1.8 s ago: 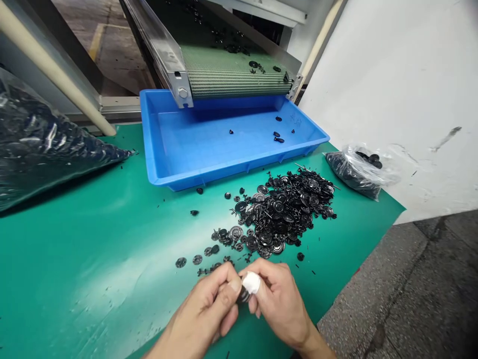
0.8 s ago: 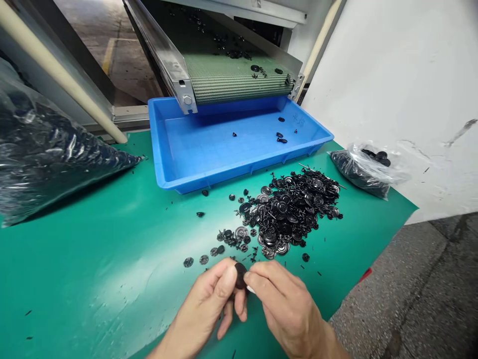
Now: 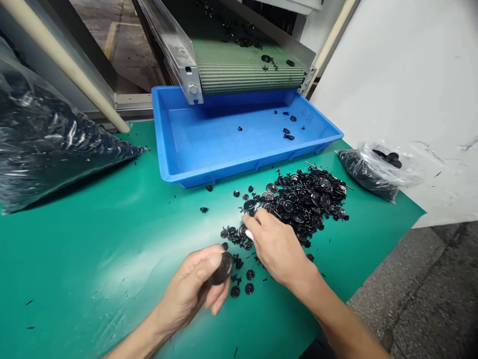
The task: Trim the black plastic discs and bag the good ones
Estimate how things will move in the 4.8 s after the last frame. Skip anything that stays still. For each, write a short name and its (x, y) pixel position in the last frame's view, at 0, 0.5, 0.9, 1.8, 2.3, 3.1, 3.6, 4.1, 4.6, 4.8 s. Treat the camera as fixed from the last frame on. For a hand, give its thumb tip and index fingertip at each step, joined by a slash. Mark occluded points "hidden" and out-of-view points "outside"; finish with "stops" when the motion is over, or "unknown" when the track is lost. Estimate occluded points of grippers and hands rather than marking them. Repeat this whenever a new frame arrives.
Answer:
black plastic disc: (223, 266) (225, 248) (232, 251) hidden hidden hidden hidden hidden hidden hidden
handful of black plastic discs: hidden hidden hidden hidden (398, 174) (403, 157) hidden hidden hidden hidden
black plastic disc: hidden hidden hidden hidden hidden hidden hidden (326, 233) (287, 285) (273, 265)
left hand: (225, 252)/(216, 284) (224, 240)/(221, 271) (233, 245)/(233, 275) unknown
right hand: (258, 231)/(246, 229) (258, 231)/(251, 233) (267, 243)/(252, 244) (273, 256)/(257, 248) unknown

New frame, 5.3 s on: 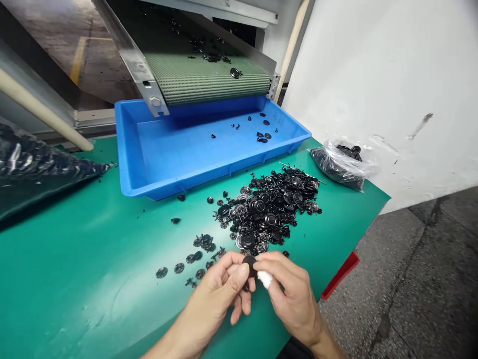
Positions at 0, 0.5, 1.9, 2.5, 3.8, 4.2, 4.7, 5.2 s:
black plastic disc: (249, 265) (252, 296) hidden hidden hidden hidden hidden hidden
black plastic disc: hidden hidden hidden hidden (246, 284) (249, 294) (251, 291) (245, 303)
left hand: (252, 261)/(252, 276) (250, 287)/(239, 313) unknown
right hand: (273, 273)/(253, 272) (264, 295)/(245, 295) (270, 267)/(250, 255) (255, 265)/(240, 271) (259, 289)/(238, 271) (262, 288)/(242, 284) (262, 297)/(242, 287) (260, 282)/(248, 287)

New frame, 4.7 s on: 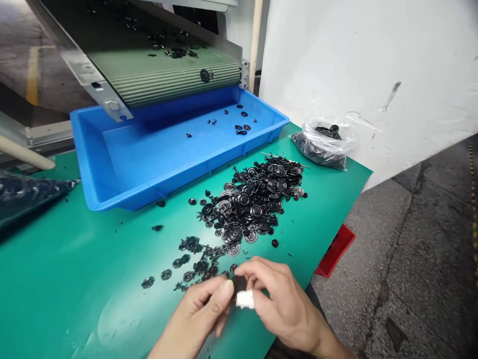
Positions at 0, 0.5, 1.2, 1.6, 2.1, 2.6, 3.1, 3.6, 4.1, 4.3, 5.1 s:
black plastic disc: (238, 285) (234, 298) hidden hidden hidden hidden hidden hidden hidden hidden hidden
black plastic disc: hidden hidden (246, 244) (240, 272) (228, 277) hidden hidden hidden hidden hidden hidden
black plastic disc: hidden hidden hidden hidden hidden hidden hidden (243, 236) (232, 294) (226, 297) hidden
handful of black plastic discs: hidden hidden (208, 306) (221, 309) (218, 305) (204, 299) (189, 293) (205, 308) (220, 322) (213, 326) (213, 309)
left hand: (236, 281)/(224, 321) (231, 284)/(227, 325) (221, 271)/(223, 286) (233, 271)/(238, 284) (222, 276)/(229, 294) (234, 297)/(242, 287) (199, 259)/(203, 280) (268, 345)/(279, 340) (231, 284)/(235, 312) (223, 286)/(227, 307) (220, 269)/(227, 284)
right hand: (251, 288)/(229, 283) (248, 274)/(237, 281) (254, 247)/(242, 243) (254, 274)/(234, 267) (246, 260)/(230, 260) (246, 238)/(233, 241) (252, 236)/(244, 231) (254, 236)/(235, 225) (244, 291)/(224, 299) (242, 270)/(225, 275) (240, 285)/(234, 283)

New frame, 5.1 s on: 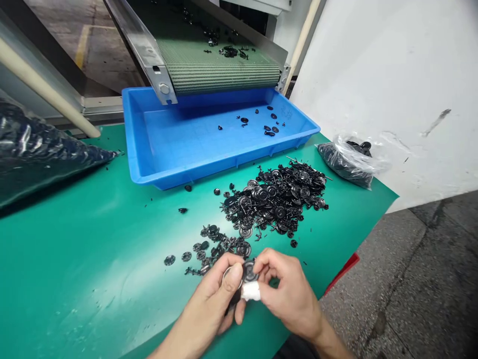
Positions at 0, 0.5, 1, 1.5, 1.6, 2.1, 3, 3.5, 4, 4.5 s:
black plastic disc: (249, 271) (241, 282) hidden hidden hidden hidden hidden hidden hidden hidden
handful of black plastic discs: (234, 297) (231, 312) (209, 281) (203, 284) (201, 284) (205, 284) (219, 283) hidden hidden hidden
left hand: (245, 261)/(247, 277) (240, 271)/(244, 297) (217, 247)/(220, 260) (223, 248)/(224, 242) (221, 246)/(222, 239) (222, 245)/(226, 246) (241, 270)/(240, 292) unknown
right hand: (257, 281)/(253, 277) (252, 278)/(240, 273) (249, 258)/(242, 264) (246, 260)/(237, 260) (249, 260)/(240, 263) (255, 253)/(242, 254) (257, 276)/(235, 272) (257, 278)/(249, 285) (289, 219)/(280, 217) (280, 280)/(263, 271)

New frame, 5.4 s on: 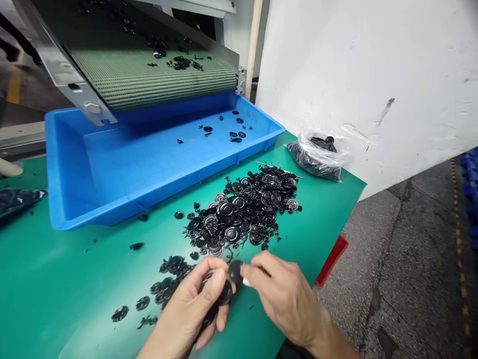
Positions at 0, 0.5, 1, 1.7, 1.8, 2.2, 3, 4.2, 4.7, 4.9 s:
handful of black plastic discs: (214, 304) (230, 322) (198, 311) (208, 297) (208, 298) (213, 311) (193, 327) (192, 298) (188, 301) (184, 319)
black plastic disc: (236, 271) (237, 287) (214, 270) hidden hidden hidden hidden hidden hidden hidden
black plastic disc: hidden hidden hidden (233, 278) (234, 279) (239, 287) (215, 301) hidden hidden hidden
black plastic disc: hidden hidden hidden hidden hidden hidden hidden (219, 289) (211, 287) (203, 290)
left hand: (229, 264)/(232, 282) (238, 281)/(235, 304) (213, 263)/(222, 259) (228, 269)/(226, 291) (229, 272)/(224, 293) (235, 284)/(231, 315) (217, 288)/(216, 313) (216, 276)/(216, 287) (207, 274)/(215, 282) (202, 266)/(217, 277)
right hand: (253, 271)/(242, 276) (247, 289)/(230, 277) (239, 241)/(228, 227) (243, 282)/(222, 267) (237, 289)/(221, 270) (245, 295)/(225, 272) (228, 288)/(205, 288) (240, 283)/(213, 279) (225, 258)/(215, 266) (236, 230)/(222, 226)

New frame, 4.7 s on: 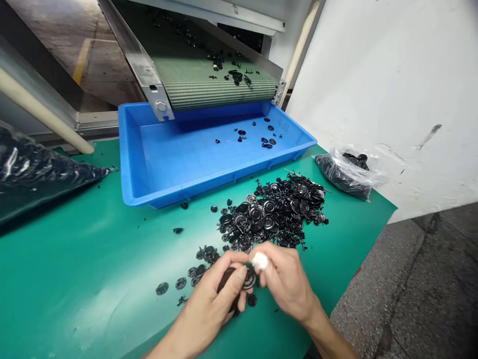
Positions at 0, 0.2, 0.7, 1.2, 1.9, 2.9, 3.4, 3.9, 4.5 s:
handful of black plastic discs: (230, 286) (227, 302) (236, 296) (238, 288) (229, 294) hidden hidden (308, 240) (309, 251)
black plastic disc: hidden hidden (254, 288) (253, 275) hidden hidden hidden hidden hidden
black plastic disc: hidden hidden hidden hidden hidden (278, 272) (298, 243) (315, 219) hidden
left hand: (249, 265)/(251, 274) (243, 257)/(252, 270) (257, 265)/(253, 285) (254, 263)/(250, 285) (245, 252)/(251, 272) (284, 286)/(283, 299) unknown
right hand: (261, 255)/(250, 260) (269, 230)/(255, 224) (271, 291)/(253, 290) (262, 256)/(256, 263) (286, 242)/(272, 248) (281, 276)/(268, 275) (333, 213)/(323, 211) (328, 216)/(319, 211) (322, 250)/(313, 244)

